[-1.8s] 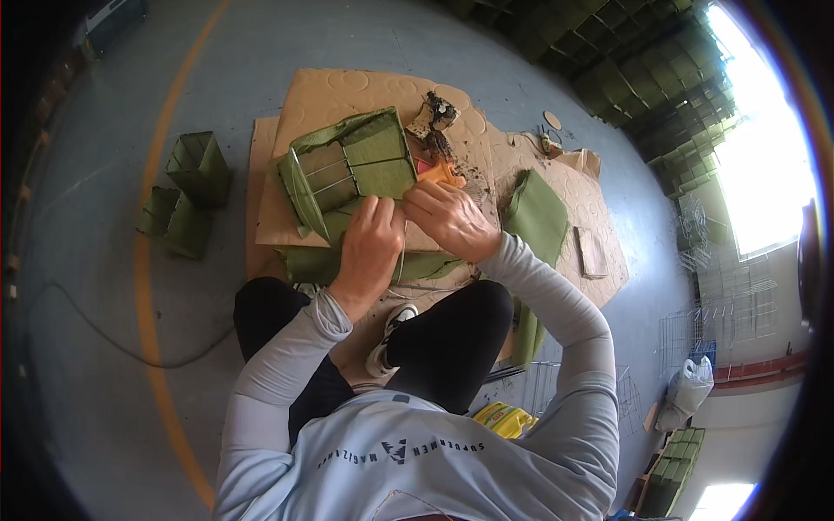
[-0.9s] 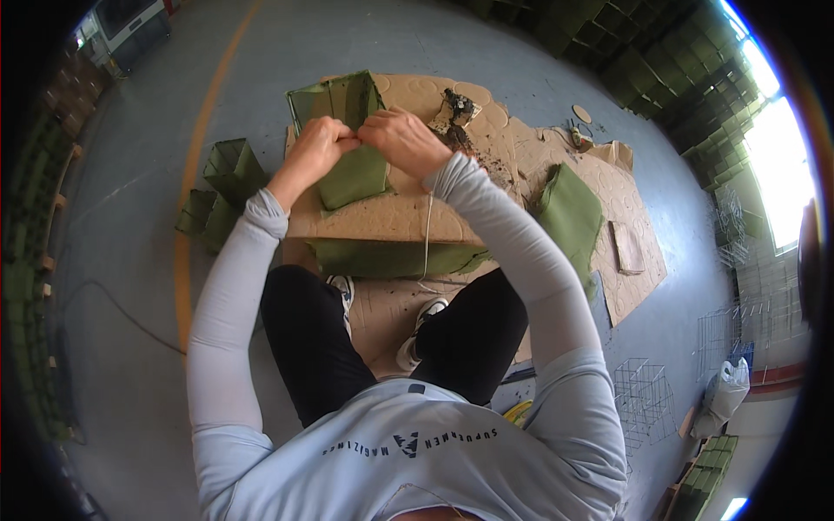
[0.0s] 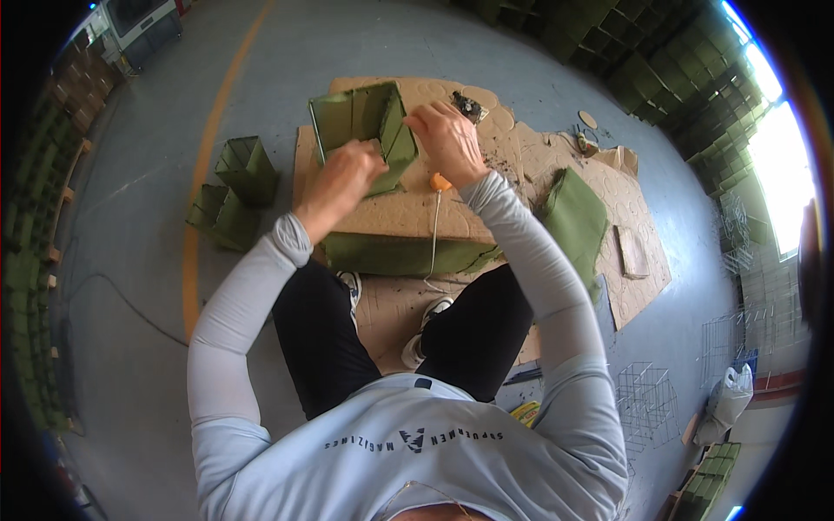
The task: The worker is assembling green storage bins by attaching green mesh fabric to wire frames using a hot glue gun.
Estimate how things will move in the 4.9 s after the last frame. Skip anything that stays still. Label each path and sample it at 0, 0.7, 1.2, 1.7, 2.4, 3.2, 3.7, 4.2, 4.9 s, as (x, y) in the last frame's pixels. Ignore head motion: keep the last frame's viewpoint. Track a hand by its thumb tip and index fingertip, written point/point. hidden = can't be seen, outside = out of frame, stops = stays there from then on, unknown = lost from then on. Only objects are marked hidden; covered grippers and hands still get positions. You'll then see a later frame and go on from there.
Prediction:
green fabric-covered wire bin: (362, 133) (371, 150) (358, 155) (344, 161) (346, 151) (341, 148) (372, 157) (364, 132) (397, 147)
left hand: (382, 168)/(378, 167) (399, 189)/(398, 187) (327, 139)/(338, 126) (344, 174)/(335, 175) (355, 174)/(354, 168) (366, 182)/(366, 174) (363, 89)/(358, 62) (344, 98)/(334, 89) (372, 145)/(364, 129)
right hand: (408, 123)/(418, 119) (413, 133)/(429, 138) (401, 141)/(388, 121) (361, 160)/(358, 155) (374, 160)/(370, 154) (392, 127)/(407, 128) (389, 105)/(396, 94) (405, 107)/(413, 108) (476, 181)/(476, 193)

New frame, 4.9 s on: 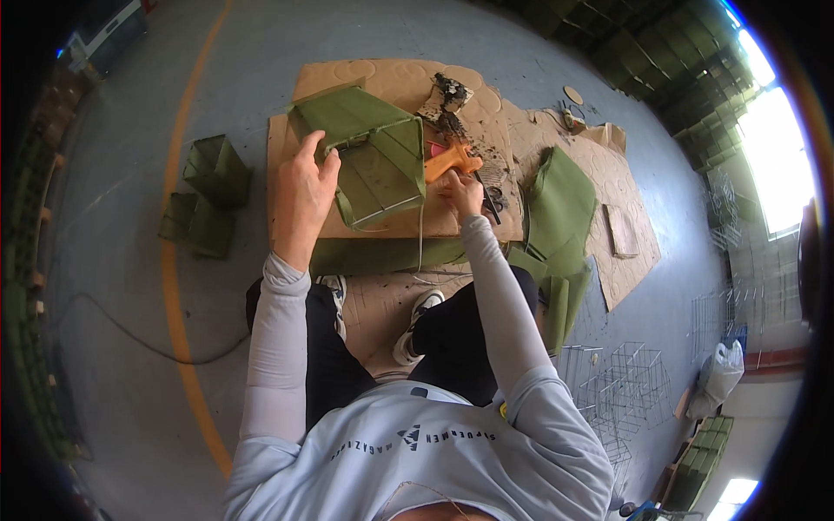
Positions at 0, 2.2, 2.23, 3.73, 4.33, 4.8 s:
green fabric-covered wire bin: (361, 150) (317, 183) (318, 183) (320, 183) stops
orange hot glue gun: (455, 156) (385, 311) (385, 310) (376, 314) stops
left hand: (333, 152)/(322, 134) (254, 214)/(245, 197) (254, 214)/(245, 197) (259, 214)/(249, 197) (263, 213)/(253, 194) (265, 212)/(255, 192)
right hand: (449, 171)/(449, 183) (377, 334)/(382, 315) (377, 334)/(382, 316) (370, 338)/(365, 310) (361, 333)/(367, 314) (366, 336)/(370, 318)

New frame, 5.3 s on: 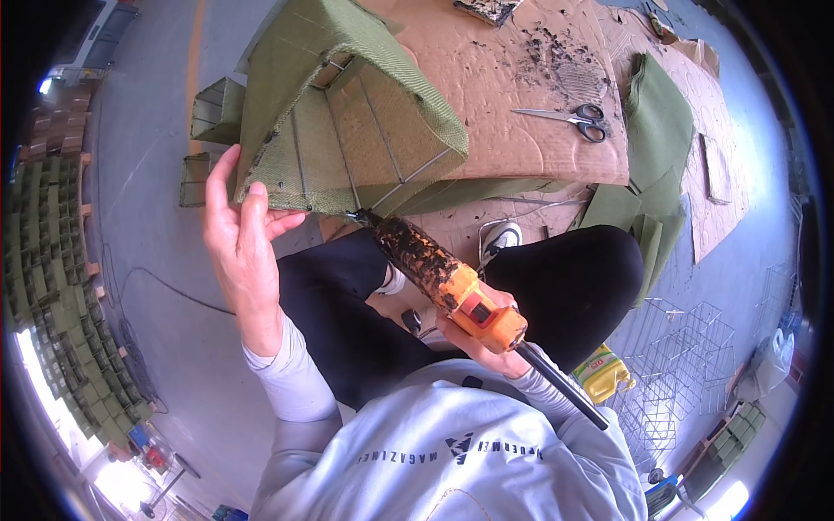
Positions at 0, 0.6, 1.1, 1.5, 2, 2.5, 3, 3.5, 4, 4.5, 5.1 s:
green fabric-covered wire bin: (345, 109) (349, 107) (351, 101) (352, 97) (351, 100) (353, 103) (357, 102) (357, 102) (358, 100) (367, 96) (366, 98)
orange hot glue gun: (459, 287) (484, 278) (505, 270) (510, 261) (516, 253) (522, 251) (539, 248) (542, 246) (523, 255) (559, 237) (562, 238)
left hand: (252, 182)/(242, 148) (263, 170)/(251, 138) (277, 166)/(264, 132) (285, 165)/(267, 133) (295, 166)/(278, 128) (300, 166)/(279, 129) (307, 162)/(285, 126) (309, 160)/(286, 126) (309, 161)/(286, 120) (321, 156)/(297, 121) (332, 143)/(307, 108)
right hand: (436, 328)/(439, 298) (458, 318)/(460, 281) (469, 308)/(474, 285) (476, 303)/(480, 288) (479, 301)/(483, 284) (486, 301)/(489, 283) (499, 297)/(503, 277) (501, 293)/(507, 270) (488, 300)/(492, 282) (518, 280)/(528, 256) (519, 278)/(526, 260)

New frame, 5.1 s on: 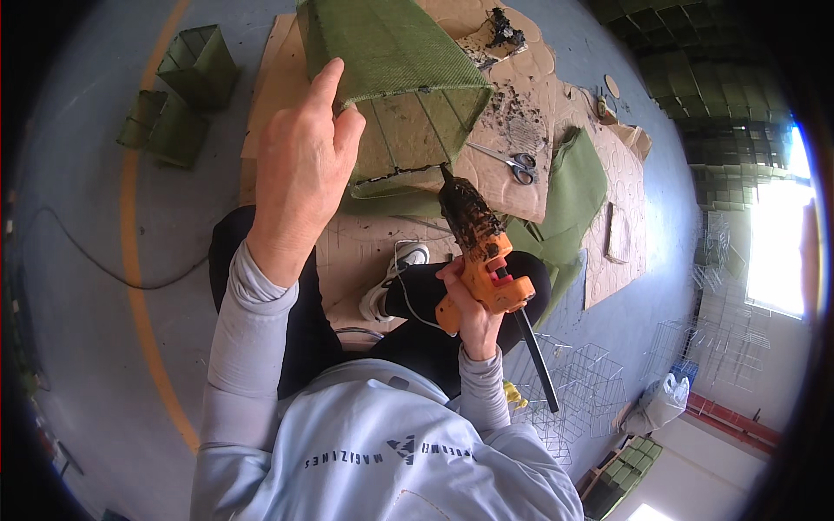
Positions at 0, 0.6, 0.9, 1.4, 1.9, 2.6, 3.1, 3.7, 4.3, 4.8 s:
green fabric-covered wire bin: (394, 85) (400, 82) (400, 80) (419, 73) stops
orange hot glue gun: (490, 249) (489, 248) (486, 244) (505, 237) (498, 232) (516, 229) (521, 226) (517, 227) (514, 227) (504, 230)
left hand: (350, 108)/(338, 71) (359, 101)/(346, 64) (363, 102)/(350, 65) (425, 96)/(420, 65) (472, 94)/(454, 91) (501, 94)/(482, 92) (495, 85)/(484, 85) stops
right hand: (447, 278)/(454, 264) (447, 275)/(457, 263) (445, 273)/(455, 259) (468, 263)/(480, 249) (465, 265)/(474, 248) (482, 257)/(491, 243) (484, 255)/(496, 242) (480, 258)/(491, 243) (476, 261)/(484, 248) (472, 262)/(483, 247)

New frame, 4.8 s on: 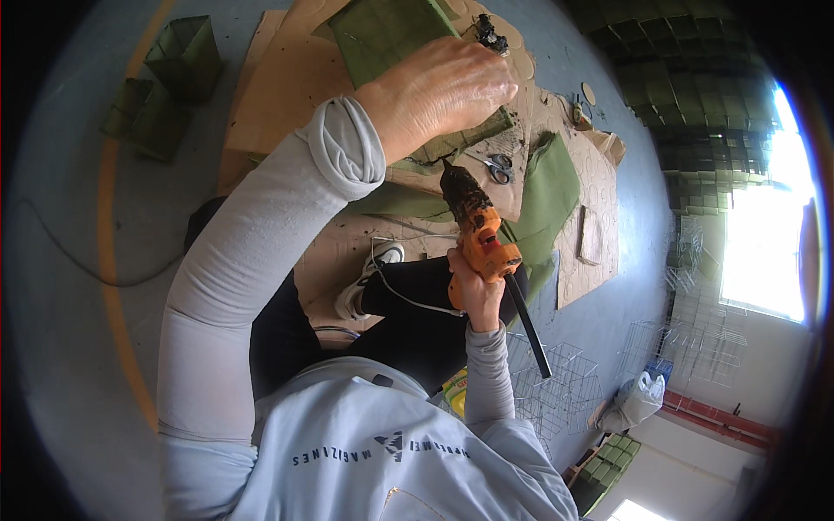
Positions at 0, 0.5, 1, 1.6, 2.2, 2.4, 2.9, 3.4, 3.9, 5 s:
green fabric-covered wire bin: (413, 68) (413, 68) (415, 69) (414, 69) (413, 69) (414, 67) (414, 66) (414, 68) (415, 65) (393, 49)
orange hot glue gun: (481, 227) (470, 227) (468, 221) (472, 220) (470, 224) (467, 220) (456, 231) (459, 229) (477, 236) (464, 94)
left hand: (481, 86)/(466, 88) (478, 86)/(462, 85) (484, 94)/(467, 94) (480, 91)/(466, 92) (474, 89)/(461, 91) (477, 91)/(463, 90) (479, 92)/(464, 93) (482, 93)/(468, 96) (482, 85)/(466, 85) outside
right hand: (449, 258)/(460, 243) (441, 260)/(452, 244) (441, 253)/(449, 240) (442, 253)/(450, 239) (452, 245)/(468, 240) (451, 246)/(467, 238) (431, 254)/(448, 245) (428, 253)/(444, 244) (447, 262)/(450, 246) (456, 94)/(439, 96)

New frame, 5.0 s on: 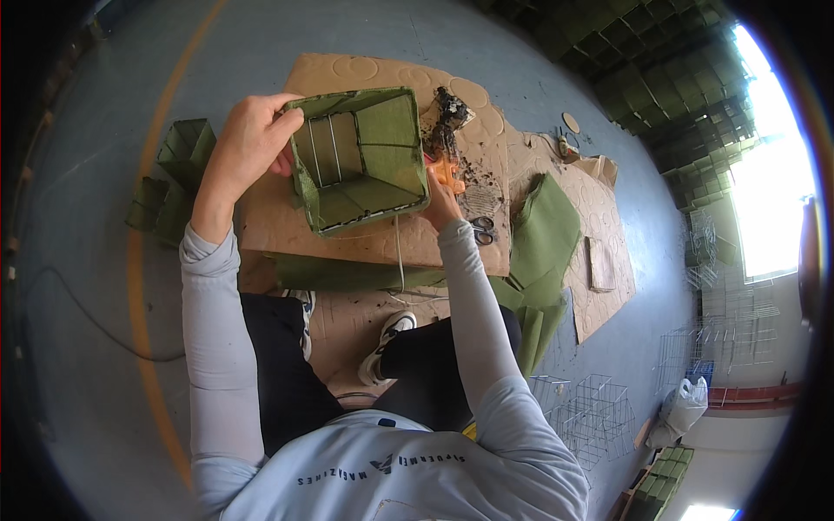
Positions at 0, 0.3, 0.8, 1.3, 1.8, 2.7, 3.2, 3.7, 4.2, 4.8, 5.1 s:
green fabric-covered wire bin: (358, 159) (359, 131) (326, 143) (315, 148) (315, 148) (315, 148) (323, 142) (321, 167) (321, 167) (320, 161) (321, 158)
left hand: (309, 105)/(322, 101) (304, 79)/(299, 94) (276, 63)/(276, 85) (181, 76)/(193, 67) (257, 154)/(267, 138) (411, 291)/(423, 252) (266, 186)/(271, 165) (274, 238)/(270, 233) (320, 265)/(322, 249) (310, 218)/(321, 194) (307, 207)/(317, 183)
right hand: (433, 171)/(421, 174) (442, 166)/(410, 162) (456, 225)/(448, 223) (538, 418)/(531, 421) (520, 431)/(505, 433) (423, 226)/(404, 214) (376, 166)/(369, 160) (408, 227)/(411, 238) (384, 264)/(385, 232) (366, 240)/(354, 200) (359, 229)/(351, 189)

